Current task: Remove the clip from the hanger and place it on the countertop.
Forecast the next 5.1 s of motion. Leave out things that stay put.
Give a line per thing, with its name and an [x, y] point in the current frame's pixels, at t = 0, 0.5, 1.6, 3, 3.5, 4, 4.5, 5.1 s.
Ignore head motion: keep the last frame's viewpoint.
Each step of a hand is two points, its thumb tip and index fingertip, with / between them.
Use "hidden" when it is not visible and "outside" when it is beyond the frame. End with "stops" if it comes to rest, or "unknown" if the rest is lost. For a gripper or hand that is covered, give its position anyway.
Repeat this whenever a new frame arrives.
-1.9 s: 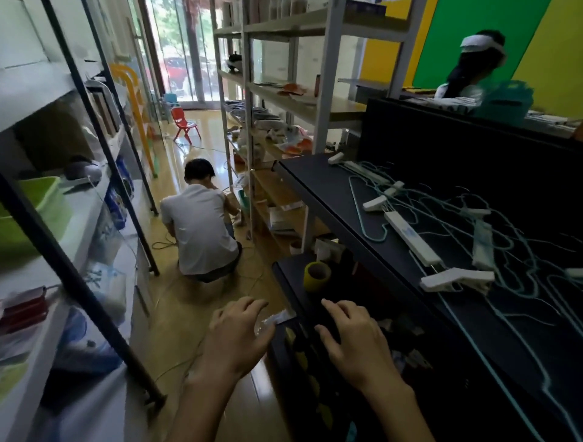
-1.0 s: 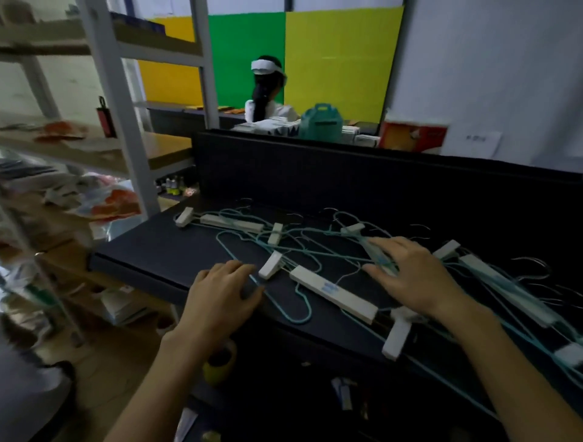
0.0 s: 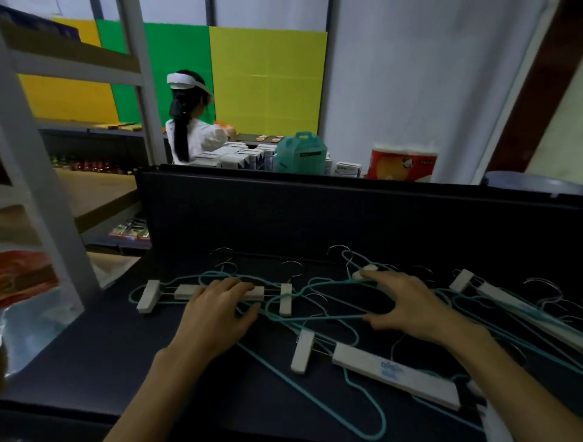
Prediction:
teal hanger: [351, 301] [439, 327] [527, 315] hidden hidden outside outside outside
teal hanger: hidden [420, 302] [420, 296] outside outside outside outside outside
left hand: [261, 301]/[256, 278] [329, 296]/[329, 273] [424, 308]/[415, 274] outside outside outside outside outside
right hand: [360, 320]/[356, 269] [442, 356]/[453, 296] [532, 335]/[543, 289] unknown

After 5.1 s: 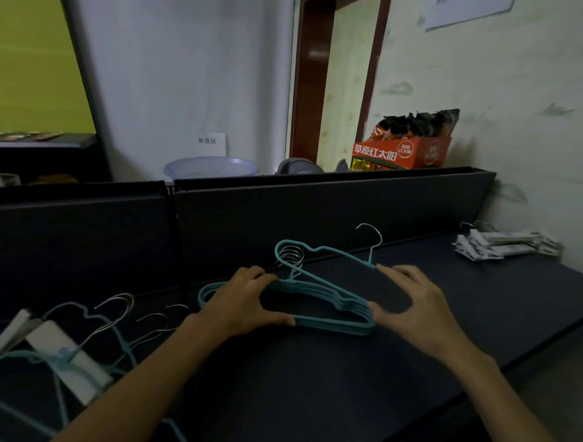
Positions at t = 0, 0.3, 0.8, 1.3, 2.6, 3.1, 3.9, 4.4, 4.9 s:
teal hanger: [361, 283] [358, 281] [316, 303] [290, 302] hidden hidden hidden hidden hidden
left hand: [296, 323]/[281, 274] [295, 321]/[280, 269] [249, 312]/[230, 253] [219, 318]/[210, 264] outside unknown
right hand: [368, 306]/[377, 262] [365, 304]/[374, 262] [318, 321]/[323, 281] [289, 319]/[300, 281] [227, 416]/[222, 348] unknown

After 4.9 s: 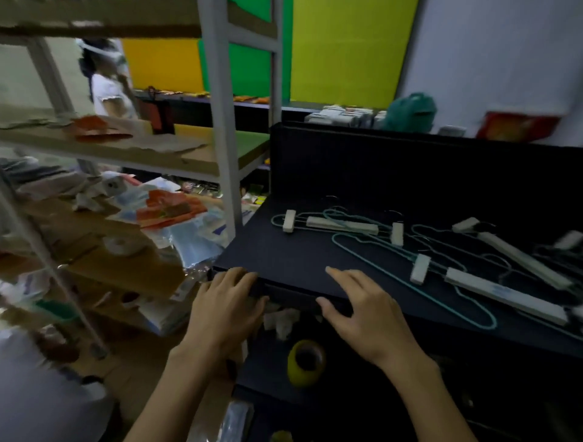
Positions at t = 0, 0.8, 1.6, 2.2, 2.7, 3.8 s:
teal hanger: [373, 231] [373, 231] [390, 237] [394, 223] [422, 233] outside
white clip hanger: [504, 294] [504, 294] [496, 281] [490, 280] [523, 312] outside
left hand: [269, 295]/[259, 267] [372, 240]/[365, 218] [398, 246]/[387, 214] [406, 238]/[393, 201] [437, 253]/[418, 217] outside
right hand: [318, 295]/[325, 256] [470, 278]/[479, 255] [482, 278]/[482, 260] [477, 280]/[479, 262] [512, 313]/[520, 291] outside

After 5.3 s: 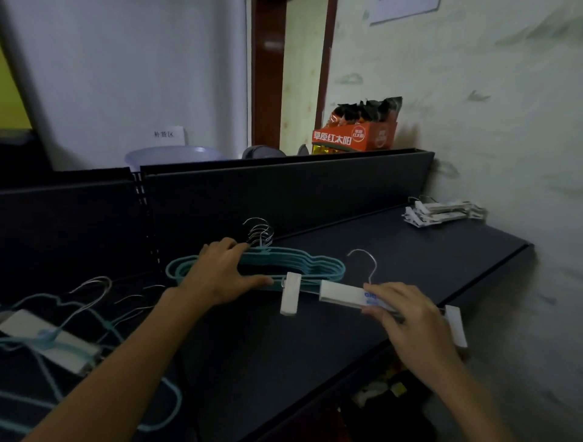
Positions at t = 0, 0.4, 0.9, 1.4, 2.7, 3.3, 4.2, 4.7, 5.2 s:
white clip hanger: [366, 297] [363, 292] [358, 310] [520, 347] [514, 241] [474, 228] [478, 222] [478, 222] hidden
left hand: [275, 279]/[250, 241] [277, 283]/[255, 244] [274, 281]/[252, 242] [391, 298]/[379, 263] [437, 225]/[426, 215] [415, 216]/[403, 207] [431, 235]/[413, 227] [431, 284]/[411, 277] outside
right hand: [365, 310]/[364, 284] [360, 303]/[359, 280] [352, 318]/[356, 296] [517, 358]/[514, 330] [512, 246]/[508, 233] [472, 232]/[464, 222] [471, 220]/[459, 208] [456, 248]/[438, 232] outside/[416, 409]

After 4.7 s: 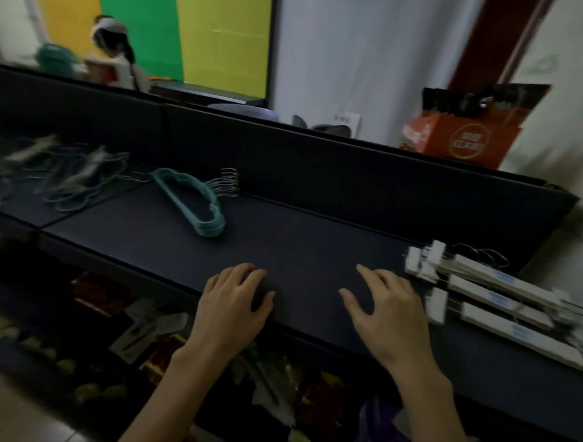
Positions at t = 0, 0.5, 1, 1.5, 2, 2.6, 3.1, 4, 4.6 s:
left hand: [270, 296]/[262, 275] outside outside outside outside outside outside outside outside
right hand: [344, 291]/[359, 265] [34, 328]/[66, 289] outside outside outside outside outside outside outside

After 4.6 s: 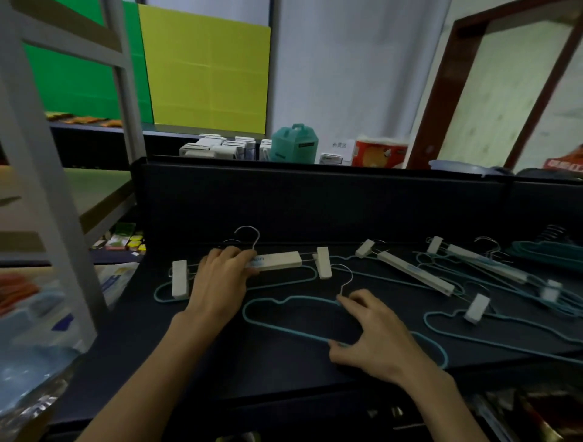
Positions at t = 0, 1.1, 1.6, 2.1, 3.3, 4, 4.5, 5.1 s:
teal hanger: [339, 324] outside outside outside outside hidden hidden hidden
white clip hanger: [255, 263] [558, 313] outside outside [549, 212] outside outside outside
left hand: [253, 267]/[254, 249] [564, 318]/[560, 294] outside outside [549, 218]/[548, 206] outside outside outside
right hand: [323, 342]/[333, 285] outside outside outside outside/[578, 239] outside outside outside

